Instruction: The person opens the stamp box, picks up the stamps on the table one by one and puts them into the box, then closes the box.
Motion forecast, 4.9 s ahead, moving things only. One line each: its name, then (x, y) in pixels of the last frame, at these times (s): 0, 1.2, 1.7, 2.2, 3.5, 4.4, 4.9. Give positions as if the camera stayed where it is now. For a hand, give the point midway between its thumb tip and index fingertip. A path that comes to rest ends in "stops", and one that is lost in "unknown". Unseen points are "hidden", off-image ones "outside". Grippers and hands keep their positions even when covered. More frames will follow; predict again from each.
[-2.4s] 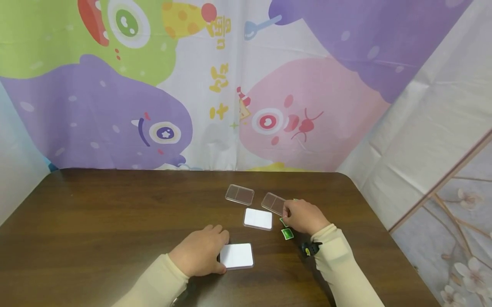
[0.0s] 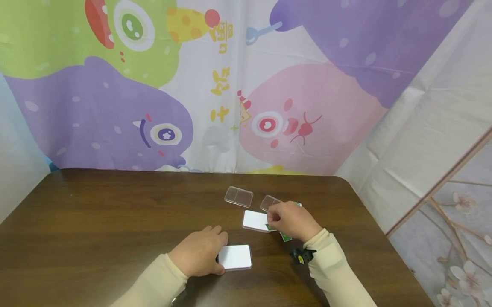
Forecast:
green stamp: (271, 227) (250, 244) (246, 252) (243, 257) stops
right hand: (267, 220) (248, 236) (244, 243) (240, 247) (243, 244) (244, 249) (243, 250)

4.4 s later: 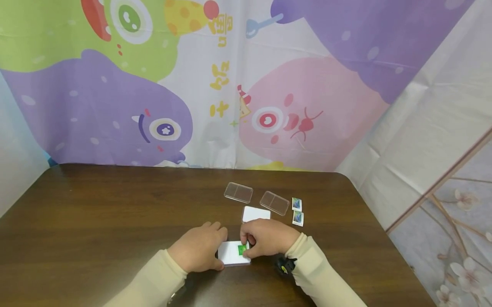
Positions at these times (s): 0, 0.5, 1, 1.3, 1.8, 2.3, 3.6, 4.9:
green stamp: hidden hidden hidden hidden hidden (285, 236) (281, 230) (274, 227)
right hand: (243, 245) (242, 246) (242, 246) (242, 245) (243, 243) (276, 224) (279, 226) (268, 227)

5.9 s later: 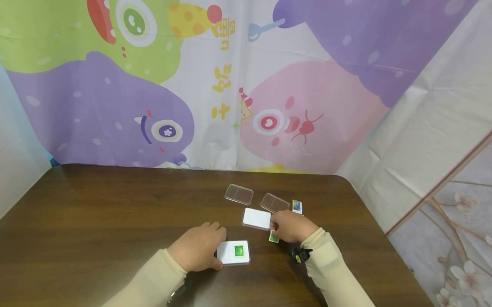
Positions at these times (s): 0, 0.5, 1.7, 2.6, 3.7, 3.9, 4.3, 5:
green stamp: (274, 237) (274, 238) (274, 238) (241, 231) (224, 252) stops
right hand: (271, 230) (272, 230) (272, 230) (242, 226) (224, 243) (225, 246) stops

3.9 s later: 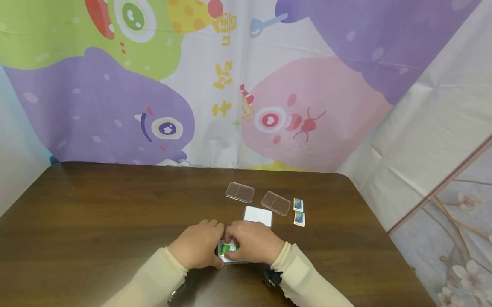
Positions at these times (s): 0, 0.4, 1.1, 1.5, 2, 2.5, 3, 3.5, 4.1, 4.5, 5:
white stamp box base: (231, 250) (231, 250) (231, 250) (231, 250) (234, 251) (234, 251) (235, 251) (235, 250) (227, 247) (224, 245) (217, 239)
white stamp box base: (258, 216) (258, 216) (258, 216) (258, 216) (258, 216) (258, 216) (258, 216) (256, 216) (256, 216) (256, 220) (255, 226)
green stamp: (240, 249) (240, 249) (240, 249) (240, 249) (240, 249) (240, 249) (240, 249) (240, 249) (232, 246) (229, 244) (221, 237)
green stamp: (226, 249) (226, 250) (225, 249) (225, 250) (224, 251) (224, 251) (225, 250) (224, 250) (216, 246) (213, 244) (207, 238)
left hand: (221, 249) (221, 249) (221, 249) (221, 248) (221, 248) (221, 248) (228, 247) (228, 247) (220, 245) (217, 242) (210, 236)
right hand: (226, 244) (225, 247) (225, 245) (225, 245) (243, 245) (243, 248) (243, 248) (254, 227) (258, 220) stops

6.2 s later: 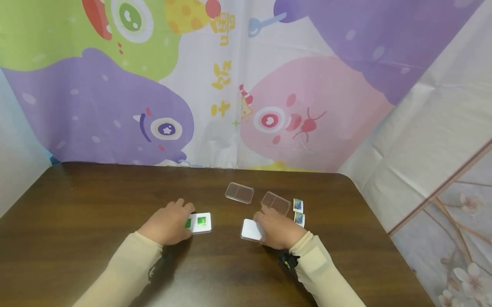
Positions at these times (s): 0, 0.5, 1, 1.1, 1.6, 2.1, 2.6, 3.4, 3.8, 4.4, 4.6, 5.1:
white stamp box base: (255, 230) (249, 238) (242, 246) stops
blue landscape stamp: (300, 219) (300, 219) (300, 219) (300, 219) (300, 219) (300, 219) (295, 220) (294, 220) (288, 225) (278, 230) stops
left hand: (193, 219) (221, 230) (226, 245) stops
right hand: (255, 228) (249, 233) (241, 242) (241, 243) (243, 241) (290, 215) (291, 217) (290, 222) (284, 222) (276, 228) stops

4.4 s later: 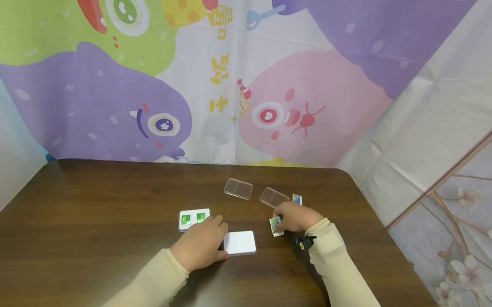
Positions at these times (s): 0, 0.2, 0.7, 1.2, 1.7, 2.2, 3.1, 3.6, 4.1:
blue landscape stamp: (277, 226) (276, 225) (276, 226) (277, 227) (278, 227) (277, 225) (245, 232) (245, 234) (245, 238)
right hand: (275, 224) (275, 223) (274, 220) (274, 222) (273, 221) (273, 220) (241, 230) stops

